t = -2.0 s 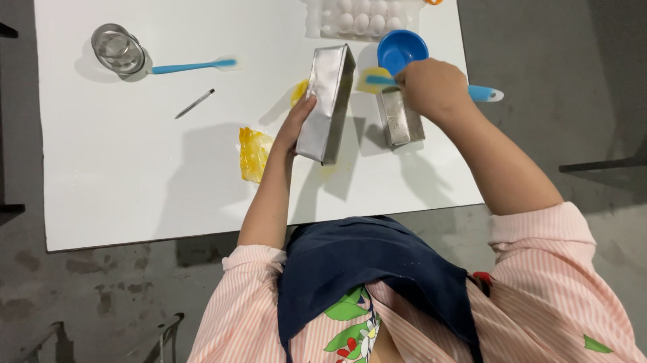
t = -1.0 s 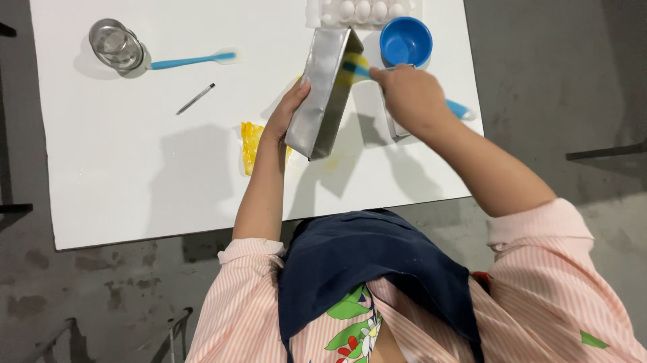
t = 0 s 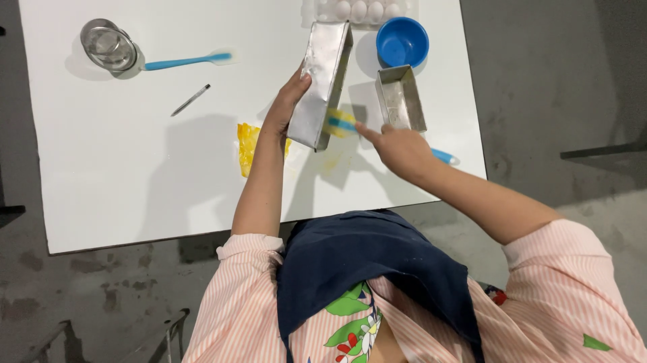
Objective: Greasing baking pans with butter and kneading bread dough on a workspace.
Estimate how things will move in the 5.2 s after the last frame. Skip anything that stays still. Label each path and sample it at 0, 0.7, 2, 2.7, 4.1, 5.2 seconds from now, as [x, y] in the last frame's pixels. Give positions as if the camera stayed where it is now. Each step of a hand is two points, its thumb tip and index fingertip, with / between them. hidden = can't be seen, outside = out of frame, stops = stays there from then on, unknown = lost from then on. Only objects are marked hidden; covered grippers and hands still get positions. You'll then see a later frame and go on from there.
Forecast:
larger metal loaf pan: [321, 85] [318, 80] [321, 71] [326, 69] [315, 81] [271, 82]
large blue-handled spatula: [389, 140] [405, 140] [401, 140] [384, 135] [373, 170] [337, 143]
left hand: [309, 76]/[314, 58] [304, 72]/[310, 56] [304, 66]/[312, 46] [315, 62]/[315, 40] [279, 101]/[299, 70] [278, 89]/[300, 69]
right hand: [388, 141]/[358, 121] [397, 144]/[369, 139] [375, 148]/[355, 135] [368, 137]/[348, 118] [368, 173]/[337, 144] [323, 150]/[326, 145]

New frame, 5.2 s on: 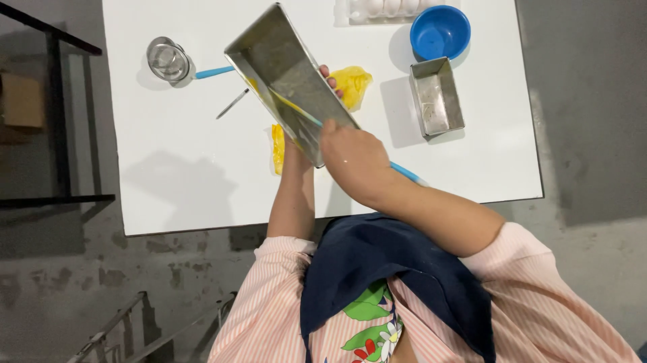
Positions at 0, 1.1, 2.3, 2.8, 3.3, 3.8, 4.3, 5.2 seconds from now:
larger metal loaf pan: [288, 83] [283, 98] [285, 113] [305, 116] [273, 114] [261, 103] [255, 102] [284, 92]
large blue-handled spatula: [349, 139] [340, 126] [392, 110] [375, 106] [378, 129] [335, 188] [344, 198] [367, 155]
left hand: [294, 88]/[317, 68] [291, 98]/[307, 82] [287, 95]/[279, 73] [286, 100]/[309, 92] [281, 97]/[298, 86] [265, 102]/[286, 79] [257, 98]/[276, 75] [257, 91]/[286, 74]
right hand: [335, 147]/[338, 141] [332, 132]/[325, 110] [361, 107]/[361, 107] [326, 102]/[329, 104] [353, 134]/[352, 130] [313, 185]/[314, 183] [319, 200]/[321, 198] [343, 164]/[343, 154]

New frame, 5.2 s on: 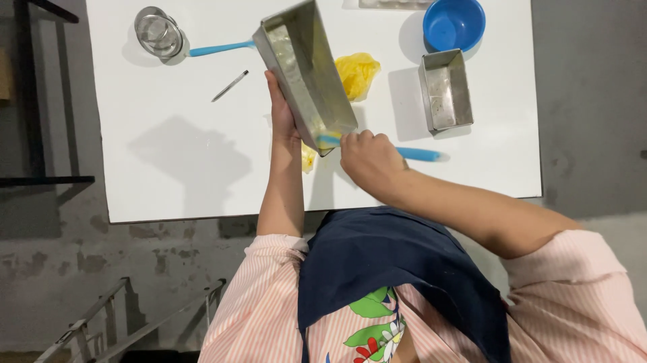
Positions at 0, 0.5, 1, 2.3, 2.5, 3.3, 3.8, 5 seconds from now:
larger metal loaf pan: [305, 78] [328, 85] [324, 80] [330, 92] [338, 97] [401, 116] [403, 104] [403, 104]
large blue-handled spatula: [382, 148] [404, 74] [425, 125] [493, 139] [477, 139] [519, 146] [453, 147] [333, 142]
yellow butter wrapper: [307, 154] [307, 154] [307, 154] [307, 154] [307, 154] [307, 154] [328, 113] [229, 120]
left hand: [265, 74]/[296, 57] [294, 65]/[321, 63] [294, 65]/[320, 64] [296, 78]/[322, 75] [320, 92]/[339, 83] [377, 115]/[384, 118] [298, 144]/[297, 135] [284, 121]/[283, 128]
right hand: [356, 157]/[356, 147] [375, 75]/[371, 60] [396, 134]/[387, 124] [461, 128]/[456, 124] [468, 131]/[462, 128] [523, 143]/[513, 136] [458, 148]/[447, 139] [331, 143]/[329, 142]

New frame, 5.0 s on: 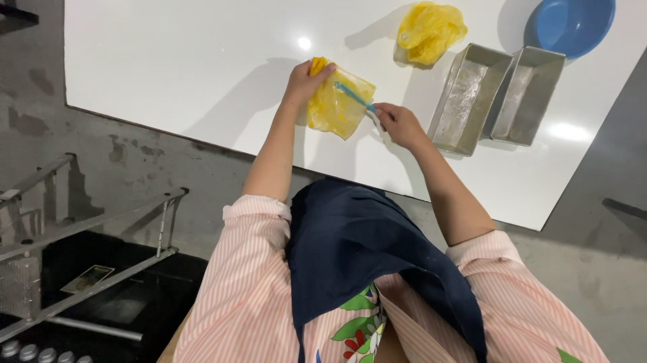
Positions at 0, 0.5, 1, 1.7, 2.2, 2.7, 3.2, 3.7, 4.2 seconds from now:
large blue-handled spatula: [379, 112] [392, 111] [393, 107] [387, 117] [397, 119] [396, 111] [403, 119] [487, 157] [545, 176]
yellow butter wrapper: [338, 101] [344, 105] [348, 104] [347, 91] [351, 91] [358, 106] [360, 110] [349, 57] [348, 55]
left hand: [334, 65]/[327, 71] [350, 85]/[345, 84] [348, 80]/[343, 80] [344, 63]/[339, 63] [342, 68]/[341, 65] [363, 79]/[363, 76] [366, 82]/[374, 79] [340, 35]/[326, 19] [443, 108]/[440, 97]
right hand: [377, 113]/[372, 109] [391, 99]/[393, 124] [387, 92]/[398, 111] [383, 107]/[392, 118] [384, 120]/[387, 117] [387, 118]/[385, 117] [393, 133]/[395, 134] [484, 153]/[473, 162] [547, 179]/[538, 170]

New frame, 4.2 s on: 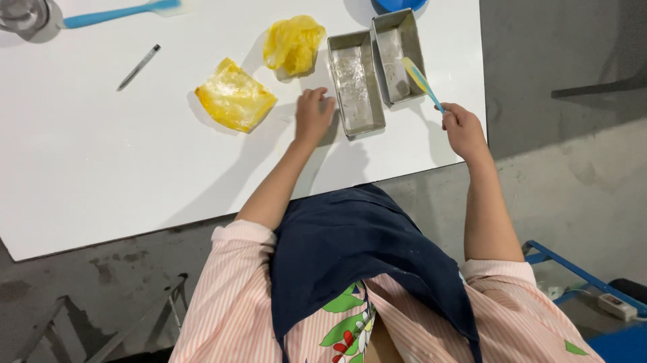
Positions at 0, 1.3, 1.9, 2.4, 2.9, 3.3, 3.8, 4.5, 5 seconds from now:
larger metal loaf pan: [355, 85] [364, 79] [363, 87] [357, 86] [329, 94] [319, 93] [314, 84] [308, 87] [306, 93]
large blue-handled spatula: [445, 113] [397, 114] [397, 144] [385, 149] [377, 118] [370, 117] [356, 176] [338, 169] [346, 155]
left hand: [332, 100]/[325, 92] [373, 114]/[359, 76] [363, 114]/[359, 80] [354, 115]/[352, 80] [304, 108]/[316, 102] [291, 90]/[316, 80] [313, 95]/[333, 72] [310, 91]/[328, 76] [288, 88]/[308, 79]
right hand: [446, 115]/[438, 111] [396, 120]/[392, 94] [396, 151]/[381, 129] [387, 154]/[373, 136] [370, 110]/[369, 112] [366, 123]/[370, 114] [365, 190]/[347, 158] [346, 175]/[332, 149] [336, 148]/[327, 140]

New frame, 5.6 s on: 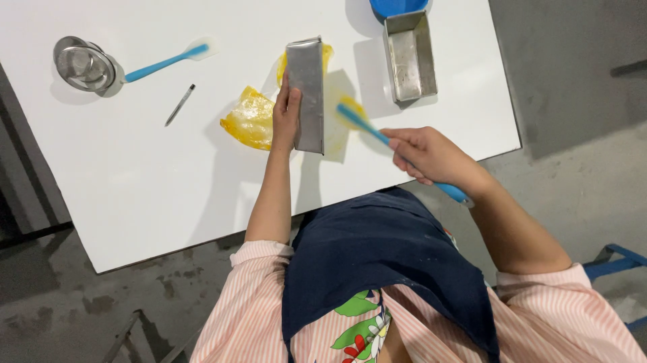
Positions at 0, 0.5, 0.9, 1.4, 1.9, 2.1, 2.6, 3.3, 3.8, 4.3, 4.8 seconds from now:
larger metal loaf pan: [306, 96] [315, 88] [347, 104] [366, 102] [369, 104] [374, 104] [382, 95] outside outside outside outside
smaller metal loaf pan: [410, 56] [410, 56] [410, 56] [410, 56] [416, 53] [418, 55] [483, 70] outside outside outside outside
large blue-handled spatula: [402, 151] [379, 179] [455, 86] [444, 93] [431, 95] [431, 95] [431, 95] [431, 95] [431, 95] hidden hidden
left hand: [296, 88]/[288, 71] [311, 89]/[295, 65] [319, 99]/[339, 98] [344, 107]/[351, 112] [362, 111]/[347, 106] [366, 113]/[351, 106] [380, 111]/[370, 109] outside outside outside outside
right hand: [388, 148]/[368, 142] [373, 176]/[362, 166] [454, 93]/[448, 84] [458, 99]/[458, 78] [438, 60]/[436, 43] [438, 63]/[435, 45] [511, 51]/[495, 54] outside outside outside outside

